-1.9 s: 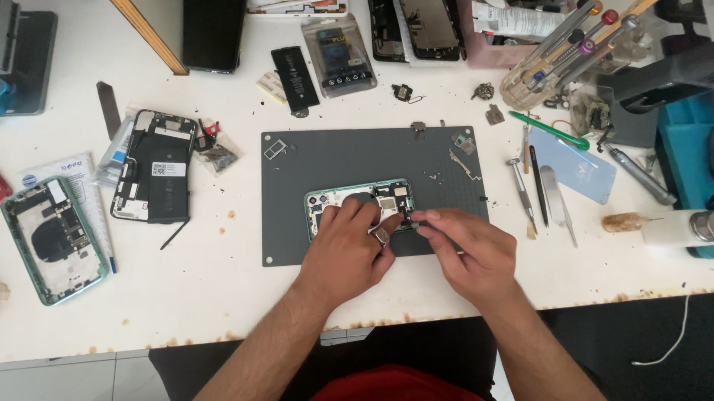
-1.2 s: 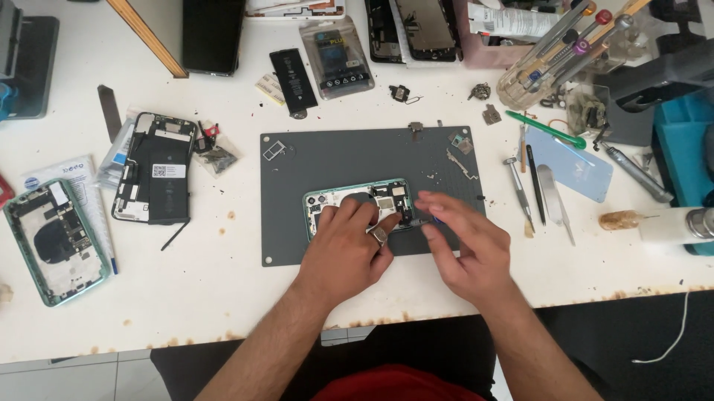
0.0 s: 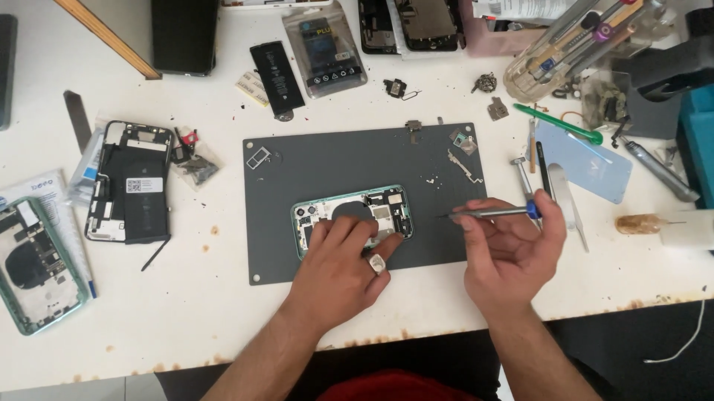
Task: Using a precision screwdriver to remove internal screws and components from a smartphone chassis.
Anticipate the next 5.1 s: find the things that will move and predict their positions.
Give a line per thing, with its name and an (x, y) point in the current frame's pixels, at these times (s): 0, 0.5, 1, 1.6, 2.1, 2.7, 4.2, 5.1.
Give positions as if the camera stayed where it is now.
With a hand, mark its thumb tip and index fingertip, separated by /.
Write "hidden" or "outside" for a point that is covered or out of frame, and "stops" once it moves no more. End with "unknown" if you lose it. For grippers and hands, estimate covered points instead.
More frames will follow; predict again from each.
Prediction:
precision screwdriver with blue cap: (496, 212) (504, 200) (497, 202) (492, 203) (491, 204) (487, 207) (482, 213) (429, 188)
left hand: (384, 260)/(391, 246) (382, 260)/(384, 249) (394, 252)/(389, 226) (393, 251)/(396, 225) (393, 251)/(396, 223) (393, 251)/(394, 225) (392, 250)/(395, 223) (389, 257)/(394, 234)
right hand: (468, 223)/(540, 193) (479, 214)/(540, 180) (476, 216)/(527, 184) (473, 216)/(521, 185) (473, 218)/(520, 186) (470, 220)/(515, 187) (465, 227)/(505, 198) (416, 201)/(443, 161)

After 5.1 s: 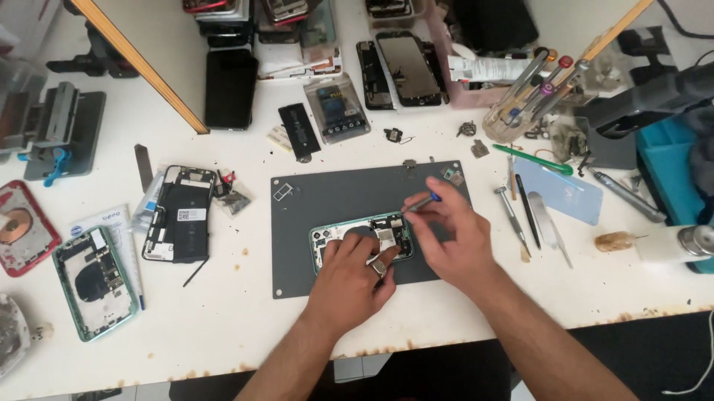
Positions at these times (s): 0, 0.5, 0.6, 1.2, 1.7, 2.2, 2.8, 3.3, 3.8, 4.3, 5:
precision screwdriver with blue cap: (419, 204) (418, 219) (417, 220) (415, 220) (412, 222) (412, 223) (417, 219) (416, 220) (466, 194) (482, 196) (482, 199)
right hand: (411, 216)/(428, 181) (411, 231)/(420, 199) (411, 231)/(418, 200) (409, 230)/(416, 200) (405, 234)/(408, 206) (404, 232)/(410, 206) (410, 229)/(422, 197) (409, 229)/(418, 197) (449, 206)/(488, 168) (467, 211)/(511, 163) (477, 206)/(475, 191)

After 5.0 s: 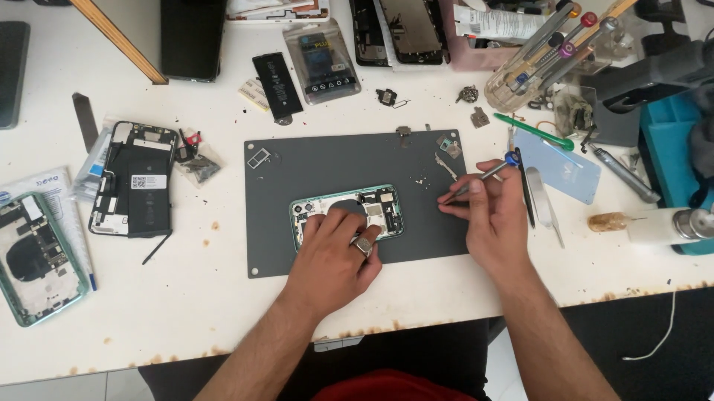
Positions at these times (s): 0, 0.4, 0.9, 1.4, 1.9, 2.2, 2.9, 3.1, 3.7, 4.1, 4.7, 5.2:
precision screwdriver with blue cap: (485, 175) (498, 173) (361, 257) (261, 183) (286, 195) (285, 192) (287, 194) stops
silver precision screwdriver: (510, 194) (510, 194) (510, 194) (509, 192) (506, 140) (449, 120) (439, 130) (438, 130) (463, 116) (461, 115) stops
left hand: (373, 243)/(374, 234) (371, 243)/(375, 236) (387, 261)/(405, 256) (274, 179)/(267, 209) (294, 194)/(281, 214) (293, 194)/(280, 215) (299, 193)/(282, 213) stops
right hand: (479, 183)/(478, 166) (492, 180)/(494, 162) (371, 288)/(376, 284) (514, 194)/(516, 190) (502, 159)/(497, 146) (433, 149)/(442, 113) (424, 157)/(451, 97) (425, 158)/(449, 98) (444, 141)/(485, 83) (444, 136)/(483, 84) (446, 137)/(481, 85) (444, 137)/(477, 87)

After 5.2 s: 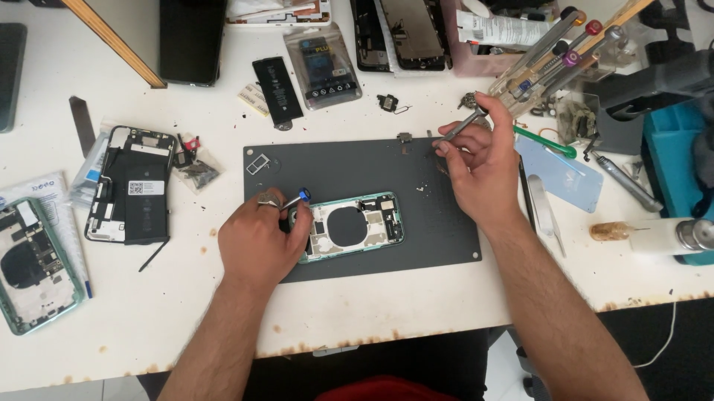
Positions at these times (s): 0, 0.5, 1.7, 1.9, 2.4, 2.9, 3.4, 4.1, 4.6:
silver precision screwdriver: (460, 128) (451, 147) (409, 202) (407, 203) (438, 183) (490, 138) (476, 143) (476, 145) (456, 167)
right hand: (445, 145)/(479, 96) (429, 170)/(470, 114) (402, 215)/(416, 182) (401, 216)/(414, 183) (424, 200)/(461, 154) (478, 155)/(529, 105) (464, 163)/(508, 111) (464, 164)/(507, 113) (443, 183)/(483, 134)

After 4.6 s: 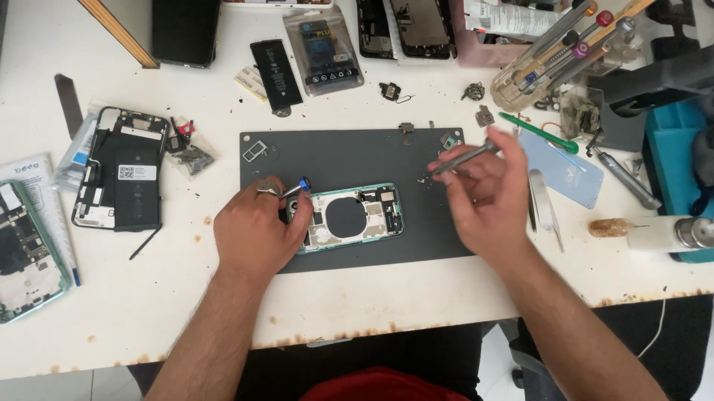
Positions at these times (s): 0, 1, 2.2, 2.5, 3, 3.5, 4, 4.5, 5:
precision screwdriver with blue cap: (291, 192) (274, 187) stops
silver precision screwdriver: (461, 159) (410, 193) (403, 200) (404, 201) (420, 199) (412, 197) (420, 197) (412, 196) (407, 191)
left hand: (305, 193)/(280, 210) (281, 192)/(273, 208) (275, 205)/(274, 205) stops
right hand: (446, 176)/(490, 125) (405, 207)/(419, 171) (397, 211)/(405, 181) (402, 209)/(406, 186) (415, 203)/(419, 180) (413, 201)/(416, 179) (415, 205)/(419, 184) (410, 203)/(416, 178) (405, 205)/(411, 170)

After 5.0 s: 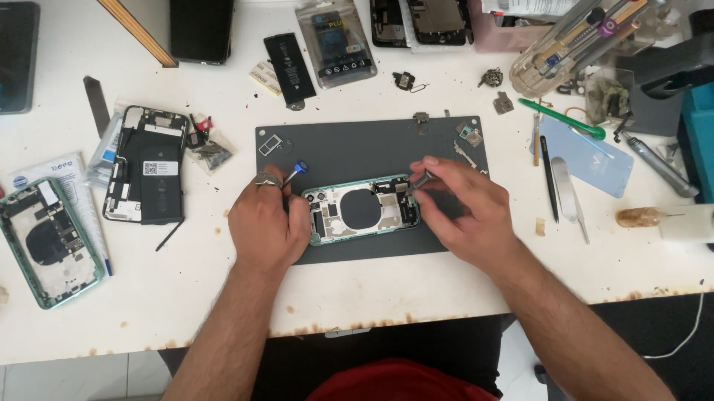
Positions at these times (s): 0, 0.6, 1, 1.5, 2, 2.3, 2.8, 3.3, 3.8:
precision screwdriver with blue cap: (289, 178) (289, 178) (289, 177) (293, 182) (301, 189) (303, 189) (306, 185) stops
silver precision screwdriver: (421, 182) (435, 174) (449, 166) (477, 153) (484, 152) (477, 154) stops
left hand: (290, 198)/(290, 197) (289, 198)/(289, 197) (289, 199)/(289, 198) (293, 196)/(289, 199) (308, 194)/(297, 199) (314, 193)/(301, 196) (314, 189)/(301, 192) (322, 189)/(304, 192) (317, 190)/(300, 199)
right hand: (418, 196)/(424, 159) (426, 193)/(445, 147) (437, 185)/(472, 133) (454, 177)/(506, 123) (464, 178)/(518, 120) (460, 182)/(509, 123) (456, 181)/(505, 122) (453, 186)/(503, 127) (456, 177)/(507, 119)

